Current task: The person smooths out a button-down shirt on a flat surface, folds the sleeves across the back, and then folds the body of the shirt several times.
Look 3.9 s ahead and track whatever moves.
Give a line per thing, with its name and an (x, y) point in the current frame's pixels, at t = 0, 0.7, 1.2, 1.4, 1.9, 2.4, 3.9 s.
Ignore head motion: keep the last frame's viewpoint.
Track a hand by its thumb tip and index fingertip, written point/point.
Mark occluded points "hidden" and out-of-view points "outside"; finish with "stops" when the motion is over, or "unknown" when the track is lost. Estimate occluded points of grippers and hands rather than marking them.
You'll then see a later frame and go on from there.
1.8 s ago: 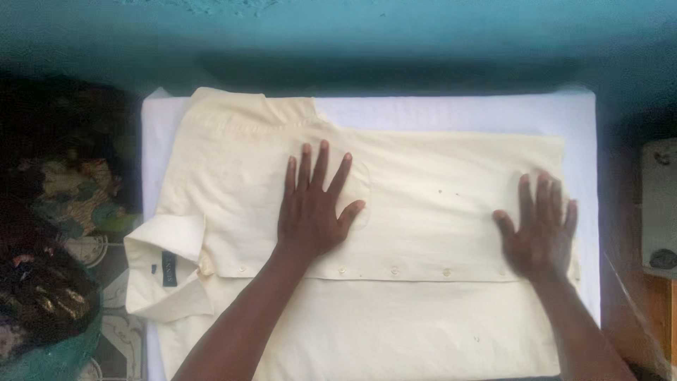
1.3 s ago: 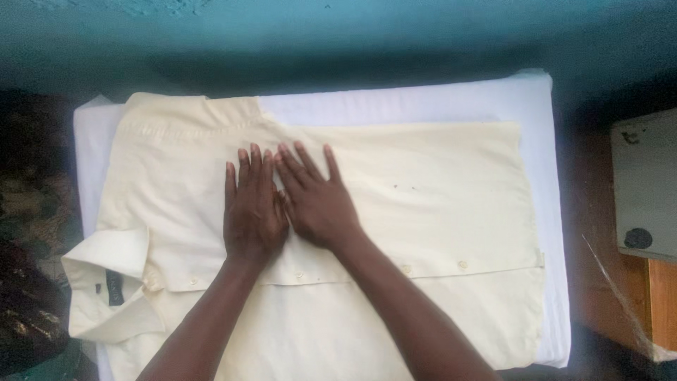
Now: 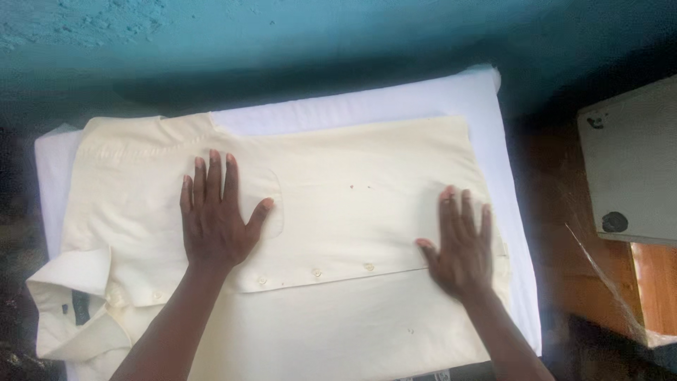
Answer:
left hand: (269, 200)/(227, 156) (256, 196)/(223, 155) (244, 197)/(216, 159) (238, 197)/(215, 161) (30, 178)/outside (78, 249)/(64, 269) (130, 212)/(100, 177)
right hand: (418, 238)/(448, 194) (337, 220)/(354, 169) (267, 213)/(274, 172) (241, 207)/(249, 171) (225, 228)/(236, 177) (223, 228)/(238, 176) (229, 231)/(247, 179)

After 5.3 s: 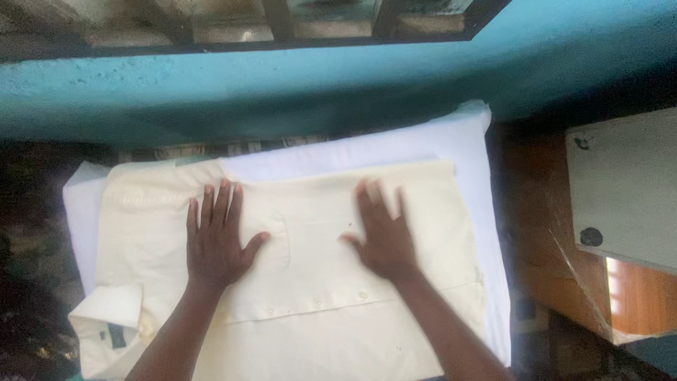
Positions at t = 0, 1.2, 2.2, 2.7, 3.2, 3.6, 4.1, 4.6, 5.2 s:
cream button-down shirt: (294, 291) (294, 291) (294, 291) (294, 281) (298, 279) (292, 289) outside outside outside
left hand: (266, 237)/(235, 192) (282, 336)/(258, 301) outside outside (132, 370)/(149, 366) outside outside outside outside
right hand: (344, 238)/(364, 191) (360, 331)/(382, 289) (473, 329)/(507, 312) (449, 308)/(477, 319) (453, 304)/(487, 302) (464, 308)/(473, 295) outside/(554, 377) outside (596, 346)/(572, 334)

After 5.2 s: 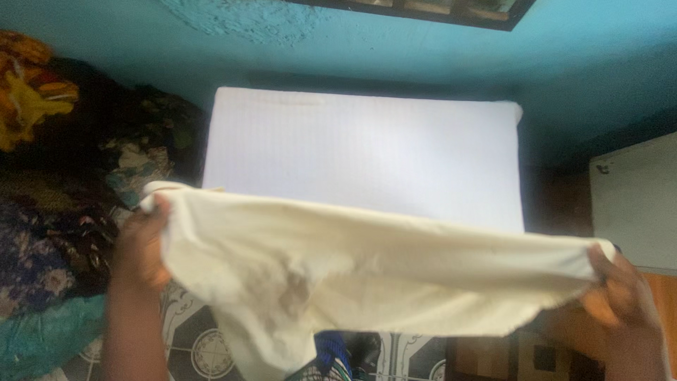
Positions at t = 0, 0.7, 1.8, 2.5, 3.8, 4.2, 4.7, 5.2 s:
cream button-down shirt: (365, 270) (338, 196) (332, 147) (325, 156) (320, 150) (329, 158) (332, 147) (325, 139)
left hand: (159, 194)/(190, 200) (235, 182)/(231, 200) (221, 32)/(226, 33) (199, 195)/(195, 207) (187, 148)/(182, 149) (226, 71)/(214, 72) (229, 45)/(226, 55) (210, 54)/(199, 49)
right hand: (573, 250)/(557, 256) (473, 200)/(478, 215) (436, 208)/(446, 199) (443, 236)/(466, 246) (462, 186)/(469, 182) (459, 112)/(468, 97) (464, 97)/(476, 96) (469, 99)/(483, 90)

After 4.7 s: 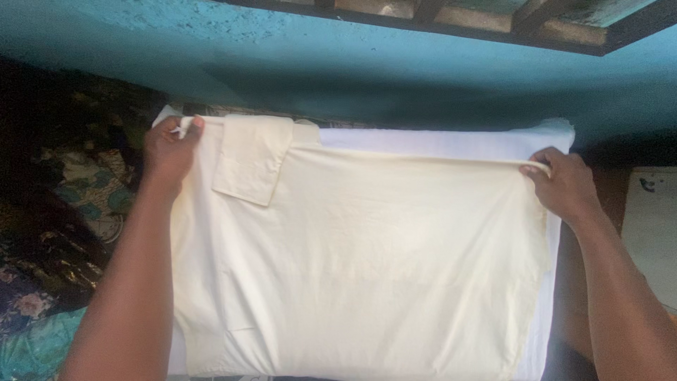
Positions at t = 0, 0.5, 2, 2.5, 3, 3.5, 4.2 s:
cream button-down shirt: (360, 259) (351, 254) (351, 247) (360, 246) stops
left hand: (197, 118)/(194, 127) (171, 142)/(152, 133) (220, 325)/(204, 315) (330, 316)/(307, 270) (332, 316)/(308, 271) (340, 285)/(320, 250) (351, 278)/(331, 240)
right hand: (526, 167)/(539, 161) (536, 176)/(556, 166) (456, 329)/(491, 319) (517, 303)/(562, 298) (421, 277)/(448, 241) (377, 273)/(388, 234) (515, 150)/(530, 136)

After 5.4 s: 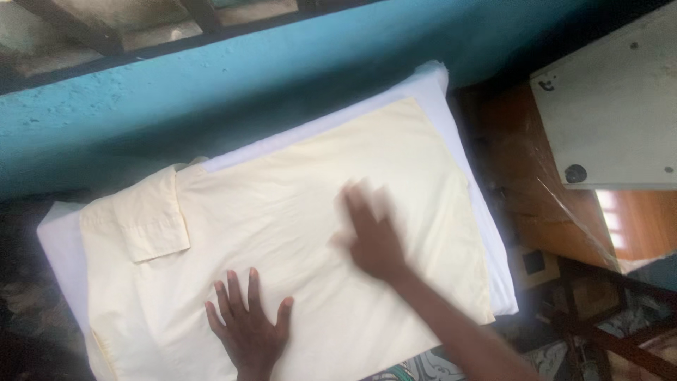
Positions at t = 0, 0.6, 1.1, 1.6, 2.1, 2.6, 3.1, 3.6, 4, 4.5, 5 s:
cream button-down shirt: (291, 259) (291, 259) (291, 259) (291, 259) (288, 278) (288, 281) (288, 279) (289, 275) (293, 263) stops
left hand: (288, 299)/(251, 273) (285, 299)/(249, 274) (283, 297)/(247, 272) (284, 291)/(252, 264) (287, 285)/(252, 260) (286, 287)/(250, 262) (285, 288)/(250, 261) (287, 285)/(252, 260) stops
right hand: (347, 235)/(356, 194) (390, 263)/(417, 236) (495, 268)/(527, 249) (426, 224)/(447, 192) (458, 202)/(465, 202) (454, 219)/(456, 214) (453, 191)/(470, 193) (409, 232)/(414, 231) (415, 212)/(424, 193) (425, 149)/(442, 121) (410, 104)/(413, 101)

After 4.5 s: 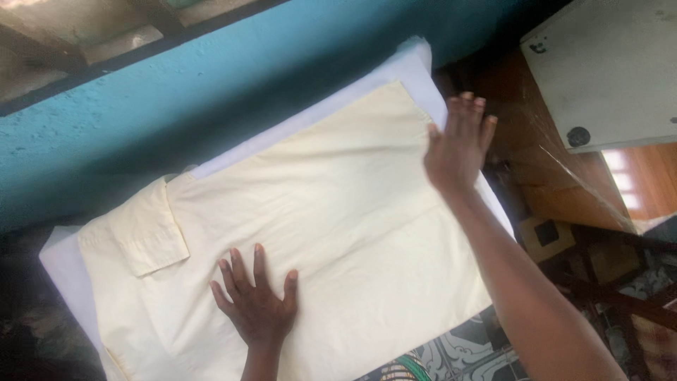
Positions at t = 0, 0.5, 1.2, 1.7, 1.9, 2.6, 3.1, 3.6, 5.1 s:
left hand: (293, 273)/(257, 248) (293, 273)/(257, 247) (294, 270)/(258, 245) (292, 270)/(256, 246) (291, 265)/(256, 241) (285, 265)/(250, 241) outside/(182, 364) outside (135, 264)/(136, 270)
right hand: (421, 129)/(437, 100) (404, 85)/(406, 81) (430, 119)/(452, 80) (390, 242)/(398, 197) (489, 186)/(523, 161) (499, 251)/(532, 233) (408, 256)/(429, 216) (360, 304)/(363, 263) (277, 273)/(276, 231)

